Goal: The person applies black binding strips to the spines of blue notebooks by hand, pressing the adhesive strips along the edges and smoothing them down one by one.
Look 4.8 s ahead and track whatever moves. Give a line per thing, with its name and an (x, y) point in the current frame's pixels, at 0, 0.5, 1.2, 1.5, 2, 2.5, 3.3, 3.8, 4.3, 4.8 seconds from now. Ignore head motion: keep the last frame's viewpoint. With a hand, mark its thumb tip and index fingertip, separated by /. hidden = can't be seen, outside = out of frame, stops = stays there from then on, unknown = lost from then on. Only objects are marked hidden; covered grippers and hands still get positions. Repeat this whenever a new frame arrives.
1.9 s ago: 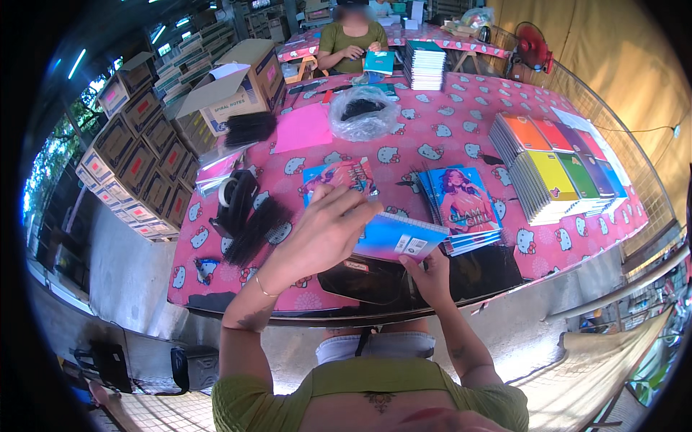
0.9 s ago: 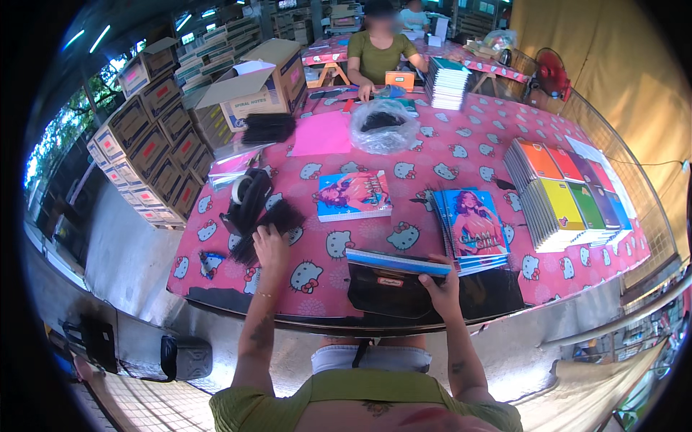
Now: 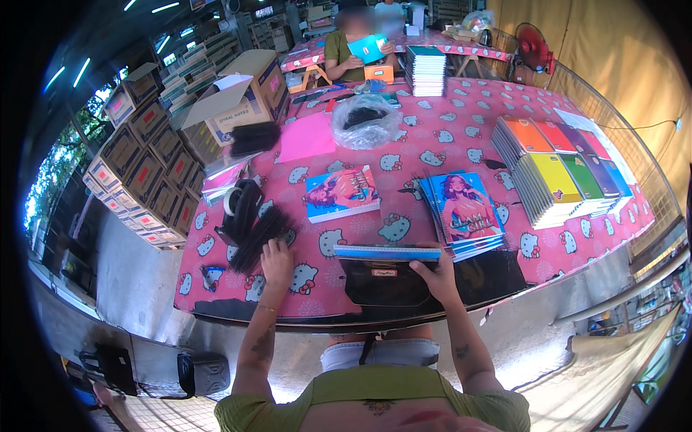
blue Glam Girl notebook: (387, 254) (385, 254) (377, 256) (380, 253) (388, 252) (389, 251) (385, 250) (386, 254) (388, 257) (372, 252)
black spiral binding coil: hidden (284, 247) (302, 274) (303, 264) (299, 254) (311, 260) (324, 251) (335, 250) (357, 248) (345, 243)
left hand: (288, 246)/(281, 241) (283, 240)/(276, 238) (330, 254)/(329, 247) (333, 248)/(329, 243) (343, 251)/(342, 240) (367, 272)/(342, 237) (372, 264)/(352, 225) (377, 264)/(360, 225) (385, 270)/(375, 237) (385, 277)/(372, 233)
right hand: (411, 264)/(418, 247) (417, 261)/(426, 240) (349, 247)/(349, 241) (350, 250)/(353, 246) (355, 251)/(357, 244) (366, 247)/(366, 243) (384, 253)/(378, 242) (388, 254)/(382, 242) (409, 265)/(410, 247) (393, 261)/(392, 252)

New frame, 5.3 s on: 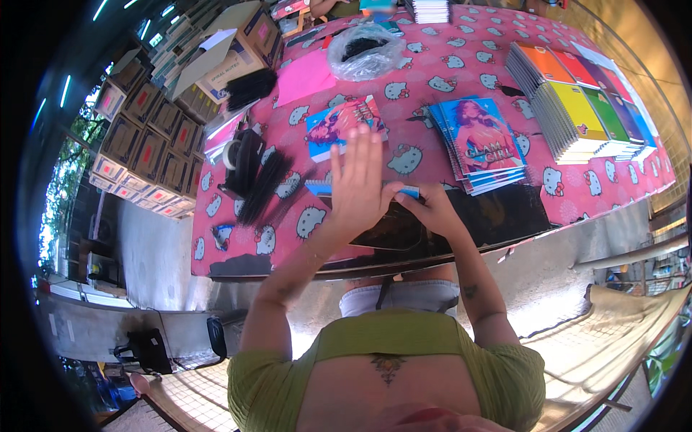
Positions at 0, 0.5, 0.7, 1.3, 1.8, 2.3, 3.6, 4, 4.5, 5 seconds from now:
blue Glam Girl notebook: (363, 191) (364, 189) (362, 191) (435, 148) (477, 129) stops
blue Glam Girl notebook: (345, 125) (345, 125) (345, 125) (345, 125) (340, 124) (407, 180) (378, 194) (394, 191) stops
black spiral binding coil: (351, 185) (359, 182) (361, 185) (425, 203) hidden hidden hidden hidden hidden hidden
black spiral binding coil: hidden hidden hidden hidden hidden hidden (290, 198) (298, 220) (293, 212) (296, 209)
left hand: (405, 203)/(381, 155) (408, 206)/(393, 170) (402, 192)/(398, 179) (367, 175)/(378, 144) (329, 146)/(335, 132) (364, 168)/(379, 150) (297, 175)/(294, 164) (329, 200)/(327, 189) (340, 198)/(338, 184) (347, 195)/(342, 177)
right hand: (398, 200)/(395, 191) (401, 200)/(399, 191) (419, 189)/(414, 183) (408, 210)/(441, 160) (490, 135)/(513, 103) (413, 200)/(416, 188) (387, 205)/(386, 173) (350, 192)/(351, 186) (353, 194)/(354, 187) (369, 192)/(366, 185)

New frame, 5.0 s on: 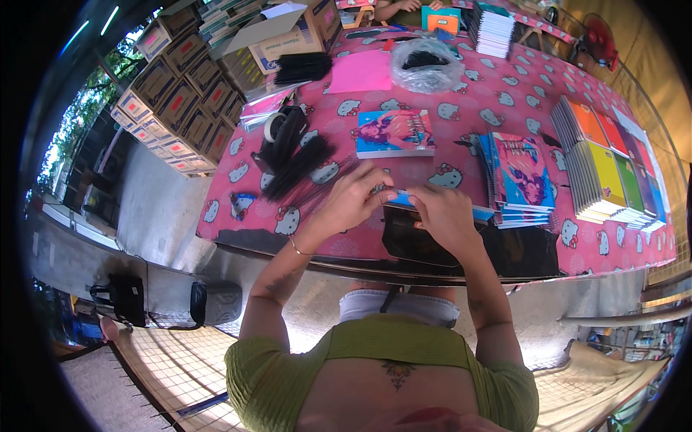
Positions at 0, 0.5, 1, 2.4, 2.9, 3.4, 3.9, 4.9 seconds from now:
blue Glam Girl notebook: (438, 206) (441, 204) (438, 204) (418, 204) (409, 202) (406, 201) (407, 200) (525, 165)
blue Glam Girl notebook: (394, 131) (394, 131) (394, 131) (394, 131) (394, 131) (394, 131) (394, 131) (443, 160)
black spiral binding coil: (337, 198) (358, 194) (375, 191) (407, 194) (408, 195) (412, 194) (410, 194) hidden
left hand: (392, 197)/(390, 179) (411, 217)/(388, 174) (416, 223)/(402, 176) (439, 226)/(430, 176) (446, 237)/(439, 189) (450, 235)/(450, 199) (446, 213)/(444, 205) (411, 131)/(417, 124)
right hand: (414, 201)/(413, 193) (424, 203)/(419, 192) (431, 204)/(427, 193) (441, 210)/(457, 197) (442, 219)/(439, 211) (442, 220)/(442, 207) (459, 210)/(462, 205) (472, 201)/(490, 176)

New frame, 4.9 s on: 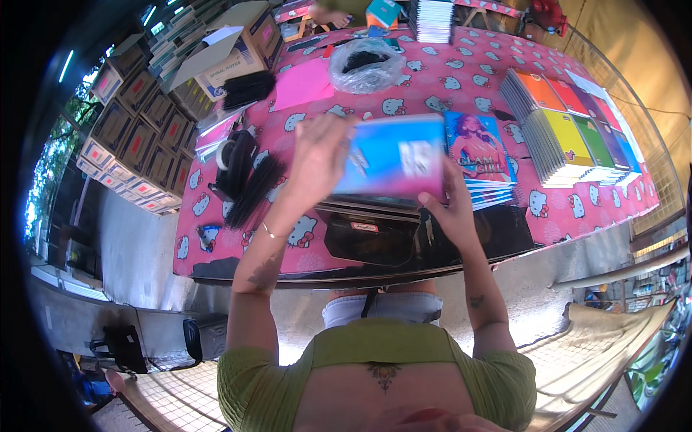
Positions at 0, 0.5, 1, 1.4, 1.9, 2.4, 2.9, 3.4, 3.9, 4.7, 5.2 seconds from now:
blue Glam Girl notebook: (387, 158) (387, 202) (391, 202) (386, 204) (393, 202) stops
black spiral binding coil: hidden hidden (286, 198) (278, 194) (300, 226) (300, 227) (294, 213) (296, 206) (297, 212) stops
left hand: (346, 136)/(350, 128) (353, 194)/(360, 182) (298, 194)/(294, 184) (295, 182)/(290, 174) (329, 206)/(326, 196) (329, 205)/(325, 194) (339, 201)/(339, 187) (345, 195)/(336, 190) (345, 195)/(337, 189) (338, 203)/(336, 192) (341, 205)/(339, 195)
right hand: (424, 192)/(438, 163) (400, 219)/(409, 193) (415, 211)/(426, 187) (370, 214)/(369, 188) (349, 198)/(352, 194) (348, 200)/(353, 195) (355, 200)/(354, 194) (366, 198)/(365, 194) (366, 199)/(366, 196) (347, 196)/(347, 193) (351, 205)/(352, 189)

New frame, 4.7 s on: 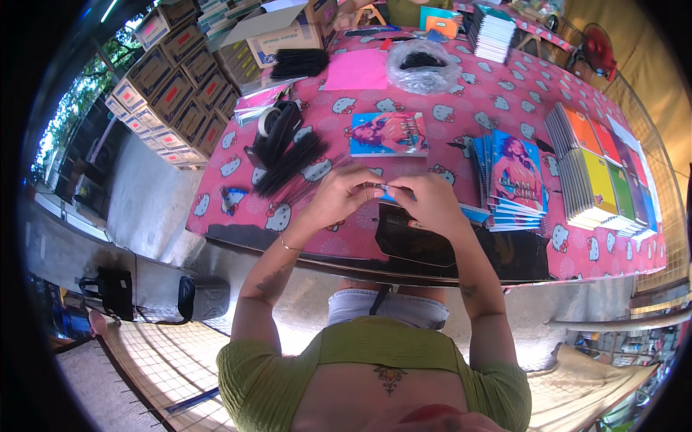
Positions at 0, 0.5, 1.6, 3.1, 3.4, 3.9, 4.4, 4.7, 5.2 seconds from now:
blue Glam Girl notebook: (435, 206) (434, 207) (434, 204) (418, 203) (418, 201) (407, 198) stops
black spiral binding coil: (333, 191) (332, 194) (358, 193) (405, 192) stops
left hand: (381, 194)/(381, 183) (383, 197)/(382, 186) (403, 227)/(389, 186) (426, 228)/(419, 183) (436, 223)/(434, 177) (438, 235)/(435, 188) (444, 224)/(444, 192) (445, 211)/(444, 201) (435, 212)/(437, 201)
right hand: (391, 189)/(392, 186) (394, 199)/(397, 184) (415, 199)/(416, 192) (440, 212)/(442, 206) (441, 214)/(444, 206) (435, 215)/(433, 203) (432, 217)/(431, 202) (455, 214)/(451, 203) (452, 209)/(460, 205)

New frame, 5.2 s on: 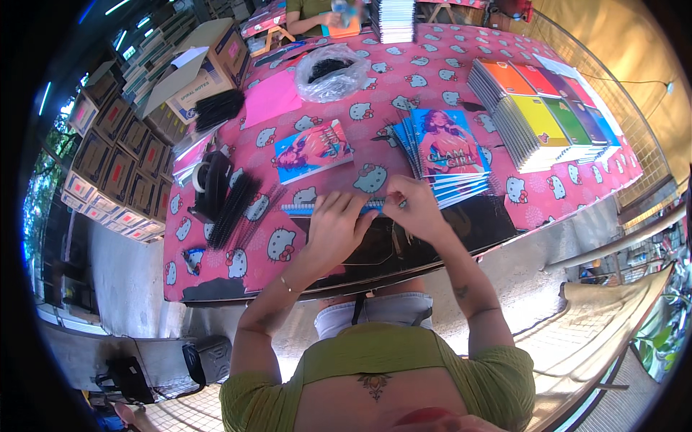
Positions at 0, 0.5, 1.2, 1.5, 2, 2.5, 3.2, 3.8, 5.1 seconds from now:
blue Glam Girl notebook: (335, 210) (449, 113) (449, 137) stops
blue Glam Girl notebook: (313, 150) (313, 150) (375, 193) (379, 192) (378, 187) (345, 209) (349, 208) (361, 204) (364, 204)
black spiral binding coil: (335, 205) (497, 106) hidden hidden hidden hidden hidden hidden hidden
black spiral binding coil: hidden hidden hidden hidden hidden hidden (252, 208) (272, 238) (289, 219)
left hand: (369, 213)/(366, 202) (316, 144)/(318, 130) (333, 185)/(348, 164) (341, 190)/(357, 169) (341, 186)/(354, 168) (306, 215)/(293, 190) (257, 193)/(256, 185) (299, 217)/(295, 209) (343, 229)/(314, 193)
right hand: (385, 204)/(391, 198) (468, 134)/(480, 116) (390, 208)/(396, 189) (390, 210)/(394, 199) (382, 207)/(383, 197) (369, 221)/(385, 185) (361, 215)/(367, 179) (318, 208)/(319, 202) (338, 209)/(337, 200)

